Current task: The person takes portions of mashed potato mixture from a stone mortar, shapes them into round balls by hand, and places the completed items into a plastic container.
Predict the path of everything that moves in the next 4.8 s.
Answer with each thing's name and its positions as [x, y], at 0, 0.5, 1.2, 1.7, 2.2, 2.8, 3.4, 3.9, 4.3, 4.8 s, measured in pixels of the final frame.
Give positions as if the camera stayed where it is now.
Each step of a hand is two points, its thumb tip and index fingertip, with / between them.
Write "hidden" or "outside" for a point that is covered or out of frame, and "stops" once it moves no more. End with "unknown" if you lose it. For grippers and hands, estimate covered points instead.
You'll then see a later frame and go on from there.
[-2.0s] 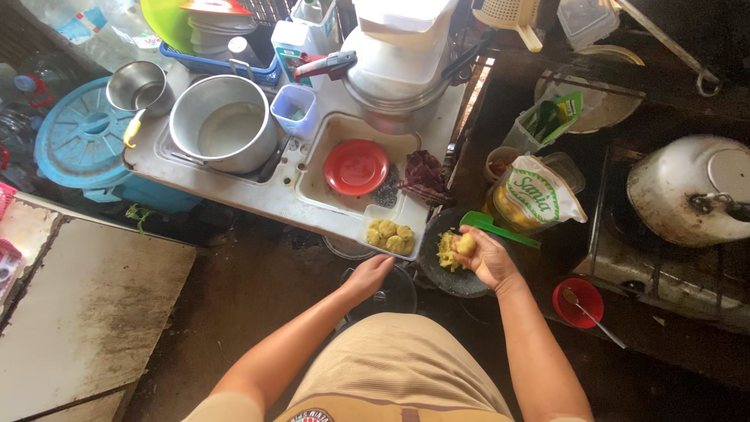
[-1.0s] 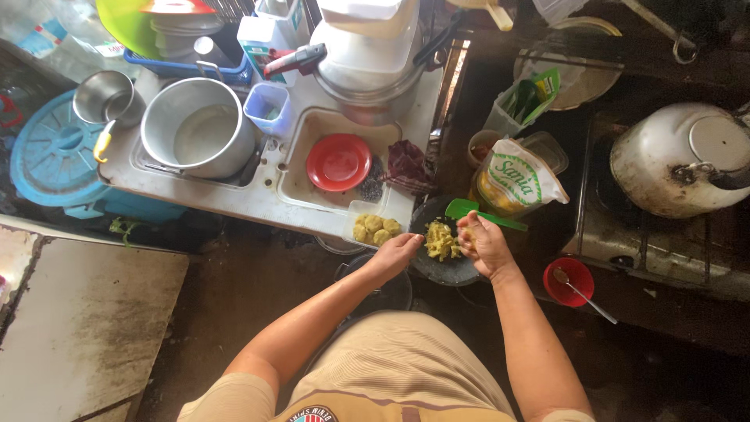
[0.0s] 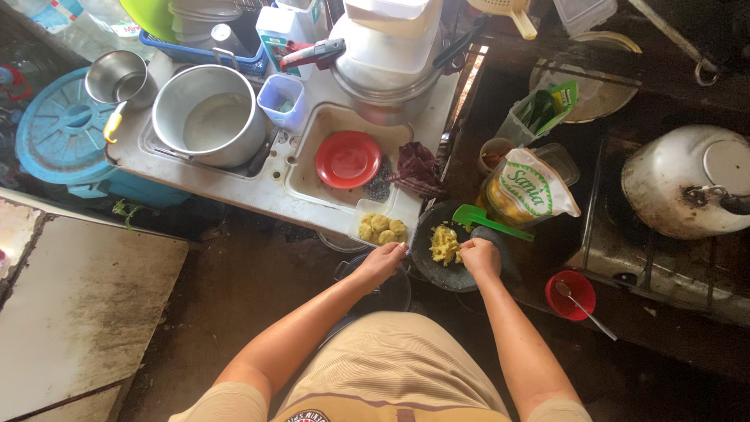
yellow mashed potato patty: [462, 250] [465, 251] [470, 253] [454, 240] [454, 239] [466, 227] [451, 232] [439, 236] [434, 233] [450, 251]
left hand: [404, 246]/[406, 248] [407, 245]/[409, 247] [411, 243]/[413, 248] [452, 257]/[450, 220] [451, 262]/[462, 226] [454, 257]/[455, 209] [432, 212]/[454, 210] [438, 220]/[453, 223] [419, 195]/[447, 209] [450, 237]/[463, 223]
right hand: [464, 250]/[465, 248] [473, 230]/[470, 249] [466, 235]/[463, 230] [472, 227]/[453, 228] [455, 242]/[444, 236] [467, 224]/[461, 214] [429, 246]/[443, 213] [444, 239]/[461, 199] [430, 245]/[439, 223] [461, 231]/[448, 225]

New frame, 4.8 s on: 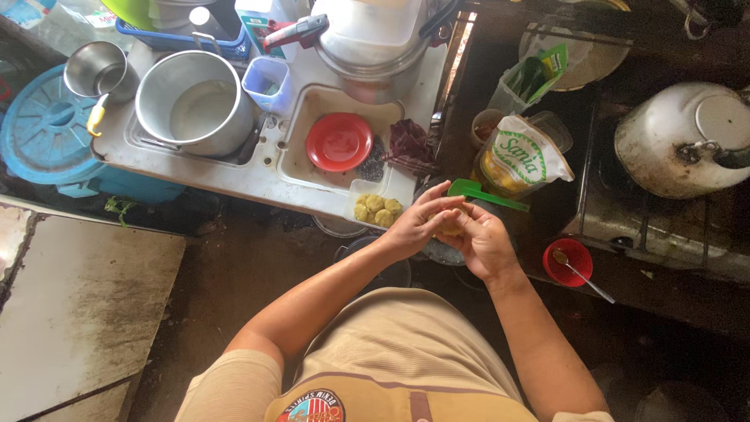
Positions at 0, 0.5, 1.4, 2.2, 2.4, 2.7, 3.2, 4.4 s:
yellow mashed potato patty: [450, 229] [450, 212] [446, 206] [448, 209] [452, 210] [456, 200] [431, 200] [442, 202]
left hand: [449, 214]/[461, 200] [436, 197]/[453, 180] [449, 228]/[436, 170] [435, 229]/[452, 196] [434, 228]/[450, 205] [418, 198]/[424, 176] [421, 191]/[443, 184] [411, 187]/[422, 177]
right hand: [459, 208]/[446, 203] [471, 195]/[449, 194] [460, 194]/[440, 192] [447, 213]/[441, 200] [447, 210]/[437, 203] [446, 199]/[449, 184] [431, 220]/[434, 184] [439, 207]/[444, 195]

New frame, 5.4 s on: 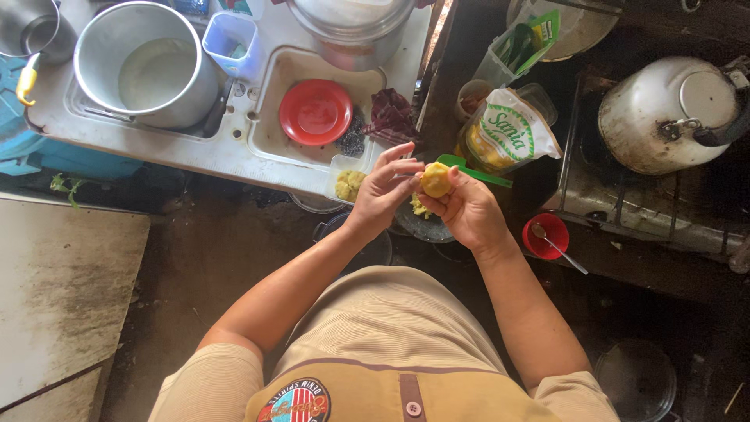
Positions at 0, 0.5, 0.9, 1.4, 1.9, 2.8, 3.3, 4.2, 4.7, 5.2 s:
yellow mashed potato patty: [436, 179] [433, 176] [434, 176] [432, 189] [431, 180] [407, 180] [407, 184] [395, 167] [388, 178] [369, 173]
left hand: [414, 182]/[420, 168] [419, 183]/[420, 178] [422, 183]/[420, 171] [420, 177]/[433, 165] [420, 178]/[431, 153] [399, 169]/[417, 162] [395, 169]/[418, 169] [387, 145]/[394, 139] [292, 202]/[298, 200] [278, 238]/[284, 239]
right hand: [458, 169]/[437, 168] [442, 172]/[428, 168] [442, 173]/[430, 168] [448, 176]/[424, 176] [431, 179]/[418, 174] [406, 200]/[415, 159] [403, 204]/[411, 163] [404, 173]/[410, 157] [391, 176]/[398, 168] [375, 169]/[383, 167]

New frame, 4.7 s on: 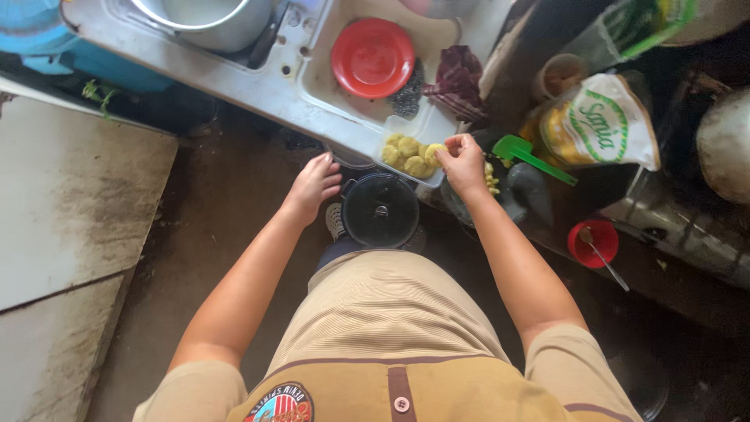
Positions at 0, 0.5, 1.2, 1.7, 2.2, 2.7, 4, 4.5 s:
yellow mashed potato patty: [435, 154] [412, 141] [394, 135] stops
left hand: [325, 158]/[330, 155] [302, 192]/[308, 192] [314, 189]/[317, 191] [327, 186]/[329, 188] stops
right hand: [436, 150]/[446, 143] [417, 138]/[426, 137] [474, 165]/[478, 157] [458, 185]/[476, 168] [462, 185]/[471, 175] [476, 195]/[476, 190] [473, 183]/[473, 179] [480, 197]/[483, 190]

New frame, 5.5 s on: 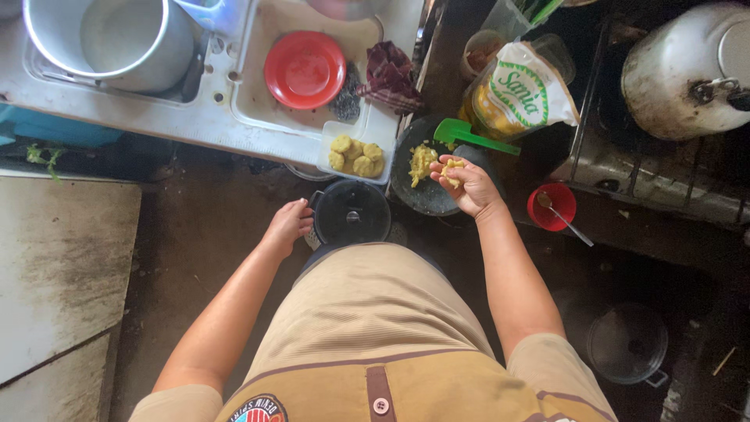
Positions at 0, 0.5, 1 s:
right hand: [449, 171]/[445, 160] [462, 146]/[454, 166] [465, 146]/[452, 146]

